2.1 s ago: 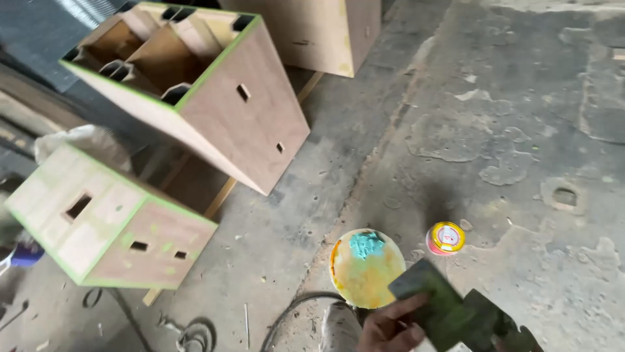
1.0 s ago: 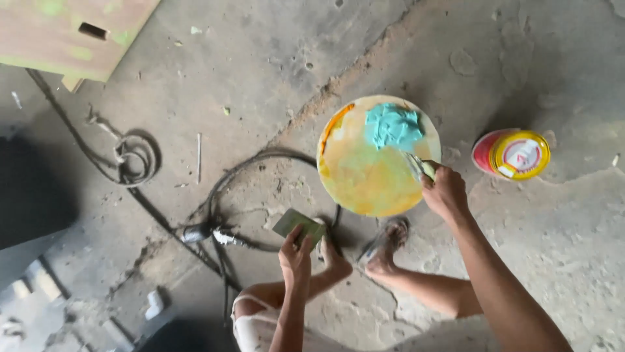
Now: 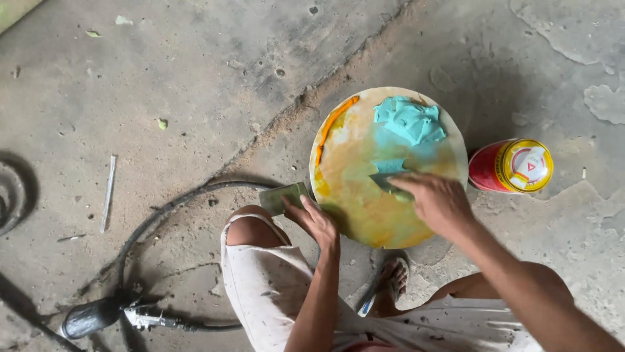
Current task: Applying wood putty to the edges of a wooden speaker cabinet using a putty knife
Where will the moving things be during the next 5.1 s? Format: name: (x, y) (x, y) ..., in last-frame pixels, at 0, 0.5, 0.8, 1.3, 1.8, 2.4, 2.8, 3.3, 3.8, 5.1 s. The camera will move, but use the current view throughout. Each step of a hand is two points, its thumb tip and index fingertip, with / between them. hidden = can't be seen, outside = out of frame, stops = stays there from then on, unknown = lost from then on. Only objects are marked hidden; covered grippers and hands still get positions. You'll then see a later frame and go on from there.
wide putty knife with green-stained handle: (392, 184) (435, 151) (420, 142) (404, 201) (418, 200) (411, 137) (409, 179) (399, 224) (338, 172) (421, 178)
left hand: (305, 198)/(288, 196) (306, 196)/(288, 193) (307, 197)/(288, 194) (307, 197)/(288, 194) (309, 197)/(286, 195) (308, 196)/(286, 193) (307, 195)/(288, 192) (309, 198)/(287, 196) (308, 194)/(283, 193) (306, 182)/(284, 182)
right hand: (419, 203)/(392, 179) (455, 174)/(431, 150) (435, 153)/(421, 139) (426, 220)/(400, 199) (444, 221)/(417, 196) (425, 150)/(412, 135) (434, 197)/(409, 178) (426, 246)/(395, 218) (361, 187)/(333, 172) (418, 195)/(418, 190)

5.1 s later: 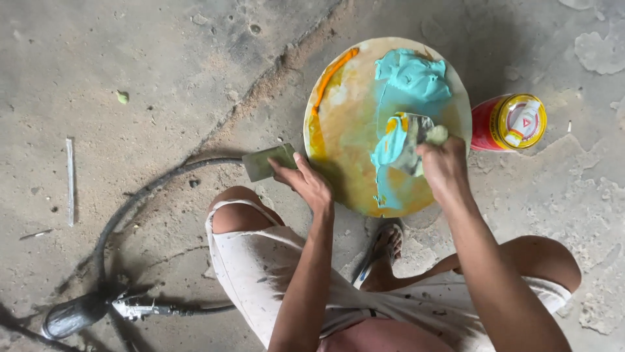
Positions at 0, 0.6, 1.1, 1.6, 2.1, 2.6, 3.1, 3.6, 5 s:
wide putty knife with green-stained handle: (418, 142) (382, 211) (408, 177) (384, 166) (372, 197) (425, 133) (409, 165) (428, 133) (436, 175)
right hand: (416, 160)/(414, 155) (408, 224)/(375, 202) (427, 200)/(398, 165) (388, 211)/(372, 176) (384, 218)/(367, 184) (416, 158)/(422, 152) (405, 172)/(414, 163) (427, 160)/(424, 143) (430, 195)/(420, 169)

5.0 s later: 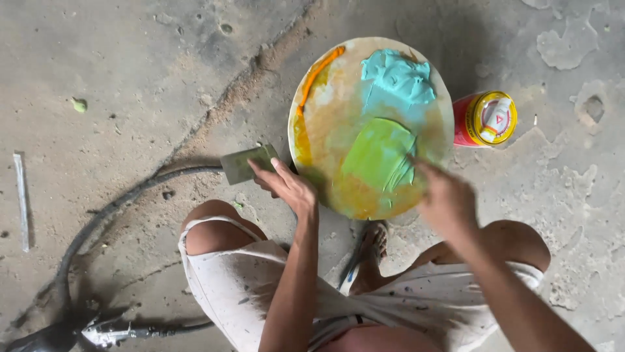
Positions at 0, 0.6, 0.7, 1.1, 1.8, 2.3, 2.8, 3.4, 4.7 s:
flat rectangular metal scraper: (249, 164) (250, 162) (246, 155) (247, 158) (248, 157) (245, 152) (246, 154) (243, 150) (409, 211)
wide putty knife with green-stained handle: (420, 168) (375, 215) (426, 178) (407, 160) (414, 132) (379, 154) (361, 201) (397, 169) (471, 207)
left hand: (268, 154)/(249, 155) (267, 151)/(245, 152) (267, 151)/(246, 152) (269, 152)/(248, 152) (270, 150)/(248, 150) (269, 151)/(248, 150) (268, 149)/(247, 149) (274, 152)/(243, 149) (397, 224)/(382, 193)
right hand: (415, 189)/(404, 163) (390, 229)/(369, 194) (421, 199)/(417, 175) (427, 182)/(402, 156) (419, 160)/(410, 140) (390, 192)/(366, 158) (390, 219)/(360, 185) (398, 202)/(388, 166) (464, 229)/(460, 228)

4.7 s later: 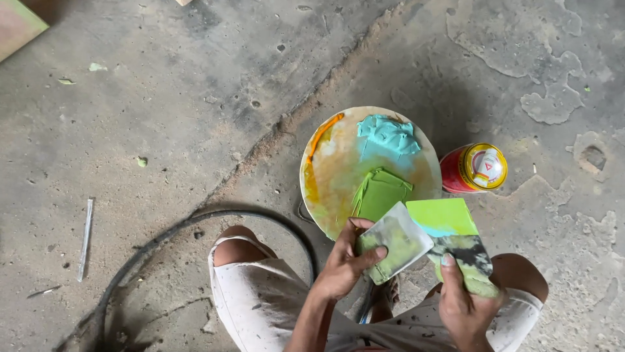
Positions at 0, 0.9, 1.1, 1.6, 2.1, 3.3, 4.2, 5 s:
flat rectangular metal scraper: (395, 242) (393, 222) (390, 245) (268, 188) (271, 198) (287, 209) (343, 177) (415, 190)
wide putty knife with green-stained handle: (452, 242) (447, 253) (444, 255) (387, 250) (394, 196) (350, 211) (534, 216) (513, 214)
left hand: (385, 252)/(374, 229) (386, 234)/(368, 221) (386, 257)/(378, 241) (289, 196)/(268, 187) (293, 199)/(269, 193) (288, 218)/(269, 214) (332, 180)/(326, 168) (395, 199)/(392, 191)
right hand: (448, 260)/(447, 261) (443, 281)/(445, 270) (451, 274)/(449, 270) (399, 262)/(379, 234) (394, 231)/(381, 197) (370, 219)/(354, 209) (542, 221)/(539, 230) (509, 219)/(511, 216)

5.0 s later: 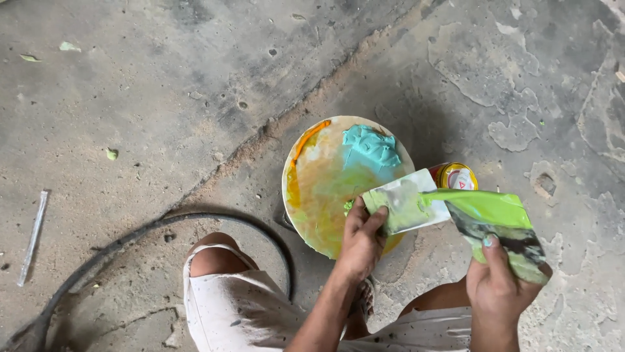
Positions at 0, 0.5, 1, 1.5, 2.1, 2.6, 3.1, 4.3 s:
flat rectangular metal scraper: (405, 202) (415, 207) (397, 210) (305, 230) (417, 221) (382, 211) (290, 219) (303, 196)
wide putty knife with green-stained handle: (496, 231) (474, 238) (426, 253) (360, 249) (520, 263) (406, 268) (351, 206) (371, 204)
left hand: (386, 210)/(383, 202) (399, 209)/(399, 209) (372, 208)/(378, 192) (289, 242)/(286, 232) (394, 227)/(393, 208) (360, 208)/(364, 200) (277, 229)/(275, 219) (287, 207)/(287, 200)
right hand: (493, 235)/(494, 232) (465, 248)/(468, 246) (424, 265)/(421, 254) (368, 266)/(352, 250) (497, 269)/(508, 275) (413, 275)/(415, 266) (359, 223)/(354, 213) (388, 220)/(371, 201)

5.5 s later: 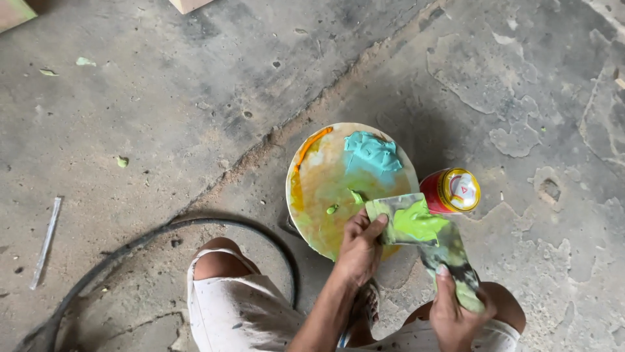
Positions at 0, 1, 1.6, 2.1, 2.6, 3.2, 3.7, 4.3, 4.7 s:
flat rectangular metal scraper: (398, 218) (283, 211) (285, 277) (357, 224) (359, 215) (295, 235) (291, 233) (296, 233) (316, 233)
wide putty knife with green-stained handle: (449, 256) (324, 194) (324, 259) (442, 256) (396, 270) (362, 245) (335, 179) (363, 244) (417, 256)
left hand: (386, 218)/(383, 216) (268, 221)/(265, 211) (278, 288)/(284, 285) (336, 229)/(335, 207) (339, 218)/(339, 210) (279, 240)/(277, 233) (276, 244)/(276, 236) (279, 240)/(278, 230) (300, 244)/(301, 231)
right hand: (442, 272)/(443, 277) (336, 206)/(334, 201) (329, 265)/(330, 249) (443, 256)/(441, 256) (409, 279)/(405, 263) (372, 261)/(356, 236) (337, 193)/(343, 190) (373, 260)/(366, 246) (421, 269)/(417, 262)

